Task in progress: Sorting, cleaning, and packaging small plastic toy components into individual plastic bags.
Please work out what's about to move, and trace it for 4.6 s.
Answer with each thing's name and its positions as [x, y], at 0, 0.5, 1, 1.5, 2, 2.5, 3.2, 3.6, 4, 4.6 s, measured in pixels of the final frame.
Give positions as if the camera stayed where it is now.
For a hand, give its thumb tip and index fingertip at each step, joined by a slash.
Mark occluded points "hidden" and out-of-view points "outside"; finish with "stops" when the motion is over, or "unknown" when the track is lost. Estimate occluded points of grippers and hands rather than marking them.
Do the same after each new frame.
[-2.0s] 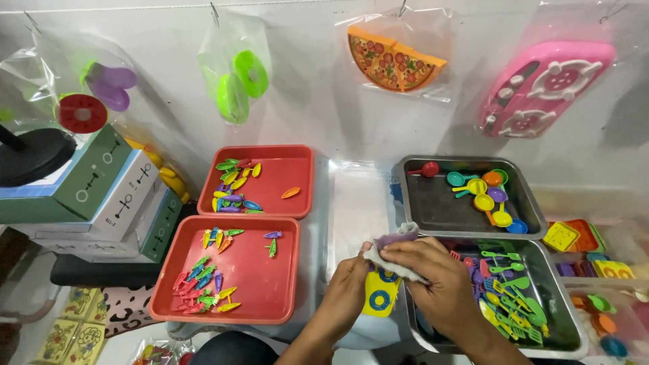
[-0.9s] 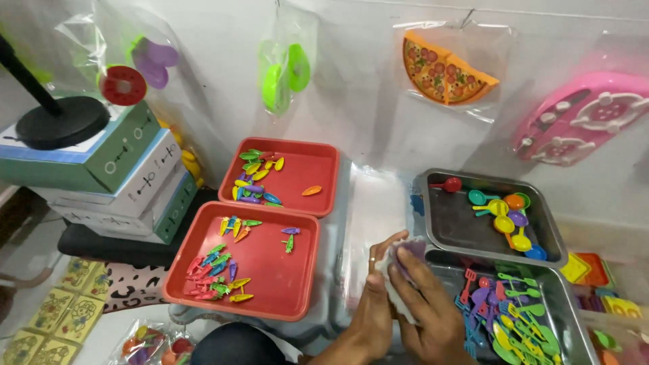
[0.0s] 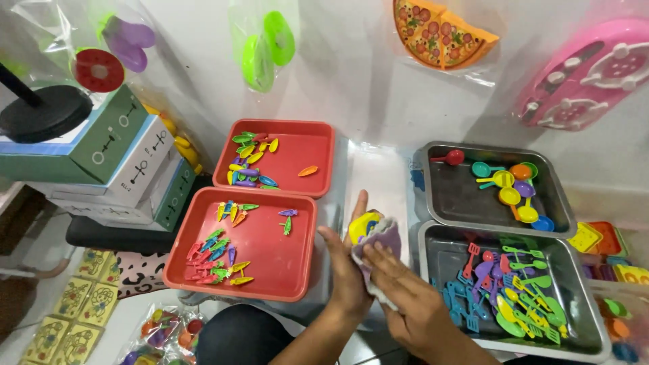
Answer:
yellow toy stove with blue burners: [367, 233] [369, 234] [377, 275] [386, 242] [384, 214] [387, 226] [370, 235] [369, 245] [373, 241] [375, 249]
purple and white cleaning cloth: [379, 255] [384, 250] [393, 238] [407, 231] [459, 208] [435, 234] [423, 243] [424, 252] stops
left hand: [320, 232]/[367, 192] [339, 214]/[388, 195] [358, 219]/[403, 231] [391, 214]/[376, 192] [408, 217]/[376, 182] [412, 227]/[399, 209] [395, 233]/[399, 223] [389, 246]/[388, 242] [410, 259]/[396, 224] [405, 268]/[400, 245]
right hand: [387, 303]/[365, 263] [385, 296]/[371, 256] [382, 274]/[375, 235] [399, 237]/[400, 210] [480, 207]/[474, 197] [427, 222]/[431, 214] [422, 251]/[432, 233] [420, 259]/[430, 243] [426, 242]/[426, 233] [445, 234]/[439, 218]

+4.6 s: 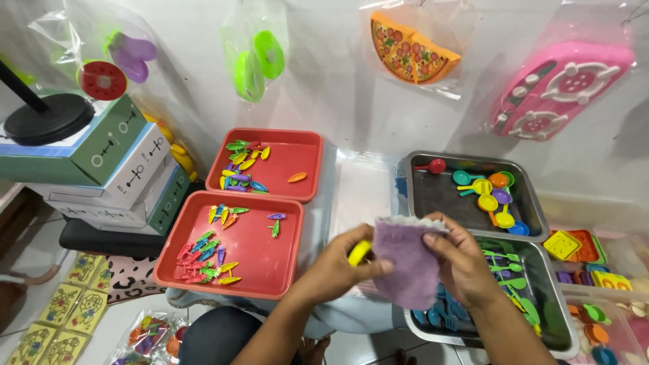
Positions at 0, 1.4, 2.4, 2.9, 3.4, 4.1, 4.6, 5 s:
yellow toy stove with blue burners: [360, 252] [356, 255] [366, 268] [361, 262] [364, 253] [368, 249] [358, 256] [356, 254]
purple and white cleaning cloth: [408, 260] [373, 278] [383, 267] [381, 274] [378, 274] [374, 285] [382, 269] [375, 289]
left hand: [388, 270]/[384, 249] [341, 218]/[378, 211] [342, 224]/[382, 211] [341, 223]/[392, 219] [342, 228]/[388, 219] [344, 220]/[396, 223] [332, 214]/[383, 211] [334, 215]/[380, 214]
right hand: [427, 240]/[421, 224] [389, 294]/[365, 268] [374, 275]/[367, 249] [375, 278]/[365, 256] [384, 281]/[369, 255] [367, 289]/[365, 268] [379, 281]/[373, 249] [381, 290]/[364, 265]

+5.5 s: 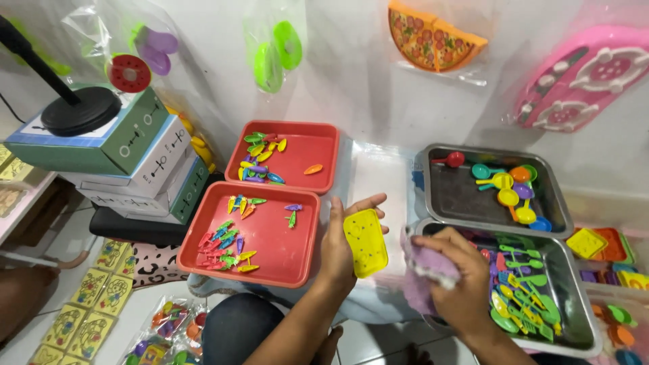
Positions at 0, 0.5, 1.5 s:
purple and white cleaning cloth: [428, 270] [394, 298] [381, 297]
right hand: [428, 273]/[412, 243] [382, 294]/[367, 274] [384, 301]/[370, 276]

